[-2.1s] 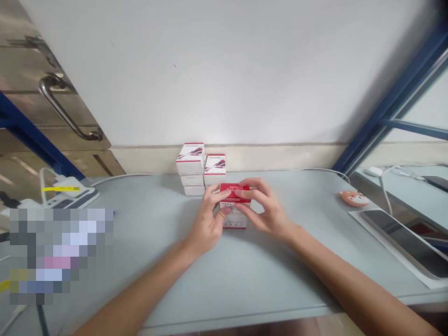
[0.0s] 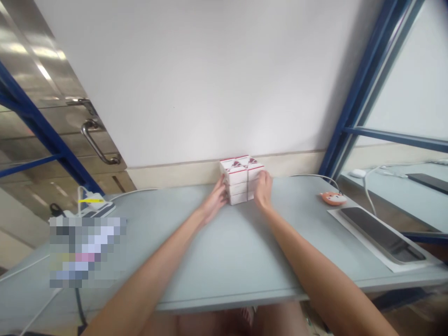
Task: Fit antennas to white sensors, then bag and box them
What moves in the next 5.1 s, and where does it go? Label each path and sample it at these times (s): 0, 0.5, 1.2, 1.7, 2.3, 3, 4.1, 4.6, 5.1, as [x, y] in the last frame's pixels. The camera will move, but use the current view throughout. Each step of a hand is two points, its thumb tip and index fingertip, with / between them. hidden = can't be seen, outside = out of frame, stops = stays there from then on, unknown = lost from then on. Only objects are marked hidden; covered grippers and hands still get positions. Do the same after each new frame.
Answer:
red and white product box: [253, 167] [290, 162] stops
red and white product box: [234, 171] [271, 164] [269, 163] [269, 161] [264, 161] [262, 165] [218, 194] [220, 197] [217, 202]
red and white product box: [237, 188] [273, 179] [272, 177] [251, 173] stops
red and white product box: [237, 198] [273, 189] [274, 187] [264, 186] [249, 184] stops
red and white product box: [253, 185] [287, 179] [285, 178] [289, 179] [294, 181] stops
red and white product box: [252, 194] [283, 189] [282, 188] [286, 189] [291, 190] stops
left hand: [227, 184]/[226, 174] [266, 176]/[259, 167] [268, 177]/[258, 168] [275, 189]/[274, 168] [233, 215]/[242, 203] [214, 208]/[219, 203] [223, 207]/[213, 186] [221, 213]/[222, 199] [219, 215]/[221, 207]
right hand: [264, 172]/[258, 171] [303, 169]/[295, 166] [299, 169]/[291, 171] [300, 169]/[300, 165] [263, 175]/[259, 164] [262, 175]/[258, 162] [218, 196]/[217, 185] [225, 180]/[228, 184] [225, 186]/[223, 184]

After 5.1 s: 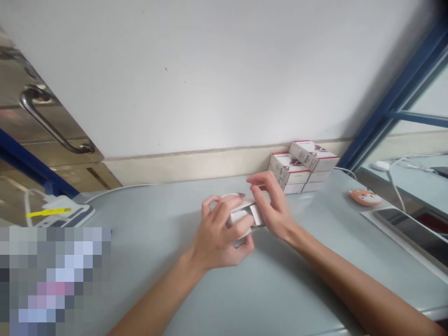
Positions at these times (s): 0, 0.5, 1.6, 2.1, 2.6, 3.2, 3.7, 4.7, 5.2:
red and white product box: [241, 213] [232, 205] [228, 209] [229, 202] [226, 198] [228, 201] [227, 201] [222, 197] [223, 197]
small white mounting bracket: hidden [233, 200] [237, 207] [251, 180] [254, 196] hidden hidden hidden hidden
left hand: [243, 229]/[251, 223] [240, 214]/[230, 207] [239, 213]/[234, 216] [237, 210]/[226, 207] [231, 204]/[219, 194] [237, 208]/[234, 199] [237, 209]/[237, 202] [233, 202]/[227, 197] [227, 203]/[233, 198]
right hand: [252, 191]/[248, 187] [254, 196]/[250, 190] [244, 207]/[239, 202] [258, 183]/[261, 181] [257, 194]/[257, 192] [252, 202]/[239, 199] [252, 195]/[242, 190] [242, 210]/[233, 191] [241, 202]/[235, 194]

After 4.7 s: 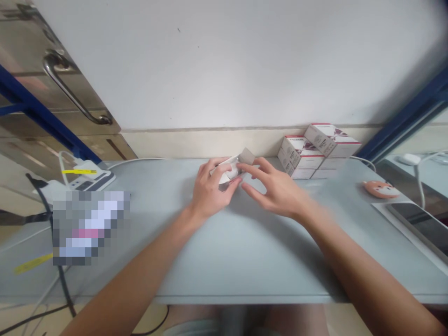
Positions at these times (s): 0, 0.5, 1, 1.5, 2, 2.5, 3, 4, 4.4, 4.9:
red and white product box: [227, 172] [228, 172] [227, 173] [226, 173] [227, 174] [232, 176] [236, 180] [241, 175] [226, 172] [217, 172]
small white swivel joint: hidden hidden hidden [247, 176] [275, 178] hidden hidden hidden [276, 181] [276, 181]
left hand: [238, 178]/[233, 172] [232, 179]/[238, 174] [229, 182]/[241, 176] [226, 181]/[240, 175] [227, 181]/[239, 175] [233, 183]/[243, 173] [242, 187]/[250, 176] [227, 183]/[240, 156] [226, 182]/[232, 163] [248, 185]/[245, 165]
right hand: [246, 185]/[239, 167] [246, 178]/[241, 171] [246, 184]/[238, 171] [245, 180]/[247, 179] [280, 179]/[279, 181] [250, 174]/[247, 175] [248, 173]/[248, 176] [281, 152]/[279, 158] [302, 142]/[296, 149] [278, 148]/[280, 160]

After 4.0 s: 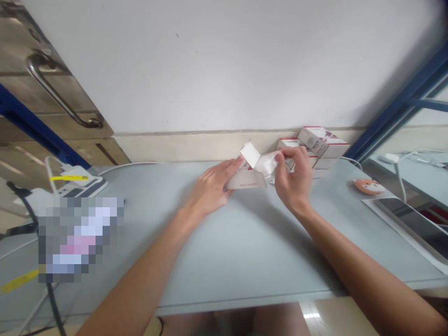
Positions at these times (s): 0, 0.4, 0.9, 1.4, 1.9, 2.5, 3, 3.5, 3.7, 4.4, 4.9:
red and white product box: [242, 176] [226, 174] [216, 174] stops
white motion sensor with antenna: [266, 165] [266, 164] [259, 170] [255, 194] [246, 193] [241, 193] [254, 204] [246, 207] stops
clear plastic bag: [268, 164] [270, 162] [261, 168] [268, 168] [271, 155] [266, 164] stops
left hand: [227, 185]/[240, 158] [226, 185]/[231, 165] [250, 186]/[246, 167] [250, 180]/[258, 192] [243, 179]/[256, 184] [235, 186]/[251, 185] [246, 194]/[263, 205] [245, 198]/[255, 211] [243, 198]/[255, 211] [238, 197]/[254, 202] [238, 198]/[256, 205]
right hand: [281, 153]/[278, 158] [299, 143]/[293, 150] [277, 149]/[279, 161] [290, 141]/[283, 144] [276, 157]/[279, 142] [254, 167]/[250, 184] [315, 127]/[303, 144] [358, 117]/[342, 136] [357, 120]/[343, 131] [314, 132]/[306, 136] [310, 136]/[314, 148]

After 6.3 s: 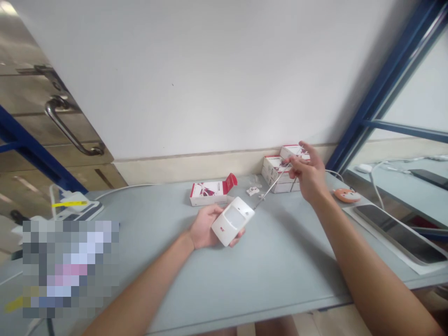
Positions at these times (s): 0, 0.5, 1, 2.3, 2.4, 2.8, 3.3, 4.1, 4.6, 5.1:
white motion sensor with antenna: [232, 221] [232, 217] [231, 213] [222, 204] [223, 203] [224, 202] [224, 203] [229, 207] stops
clear plastic bag: [254, 181] [254, 181] hidden [252, 165] [248, 170] [250, 176] [248, 181] [247, 182] [239, 188] [231, 183]
left hand: [227, 210]/[242, 218] [227, 208]/[242, 213] [224, 206]/[237, 204] [215, 199]/[228, 194] [215, 198]/[229, 193] [217, 197]/[230, 188] [217, 198]/[231, 187] [224, 202]/[235, 185] [222, 194]/[236, 188] [227, 197]/[224, 193]
right hand: [291, 158]/[300, 143] [279, 162]/[283, 156] [250, 176]/[249, 185] [269, 174]/[262, 171] [270, 176]/[261, 173] [273, 178]/[261, 175] [270, 181]/[258, 179] [272, 181]/[259, 178] [263, 188]/[252, 188] [238, 196]/[240, 202]

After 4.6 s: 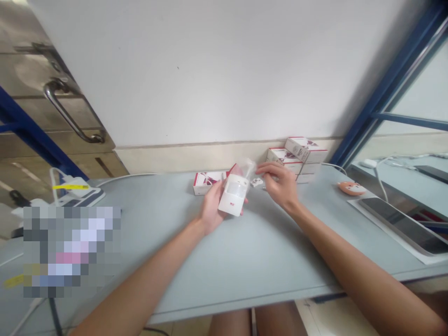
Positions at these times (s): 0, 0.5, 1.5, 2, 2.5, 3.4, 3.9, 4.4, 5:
white motion sensor with antenna: [234, 195] [233, 192] [240, 187] [240, 187] [242, 188] [225, 181] [224, 178] [224, 178] [228, 173]
clear plastic bag: [243, 176] [235, 171] [243, 180] [240, 187] [242, 186] [227, 182] [227, 180] [224, 178] [228, 173]
left hand: [226, 180]/[240, 176] [231, 183]/[228, 181] [236, 195]/[238, 184] [239, 194]/[231, 180] [246, 205]/[240, 182] [227, 178]/[228, 175] [225, 177]/[224, 174] [235, 183]/[229, 174] [236, 185]/[210, 161]
right hand: [268, 176]/[257, 176] [242, 183]/[243, 190] [245, 190]/[244, 185] [244, 196]/[243, 194] [242, 202]/[244, 195] [243, 181]/[243, 183] [246, 177]/[241, 177] [240, 184]/[239, 182] [248, 179]/[249, 173]

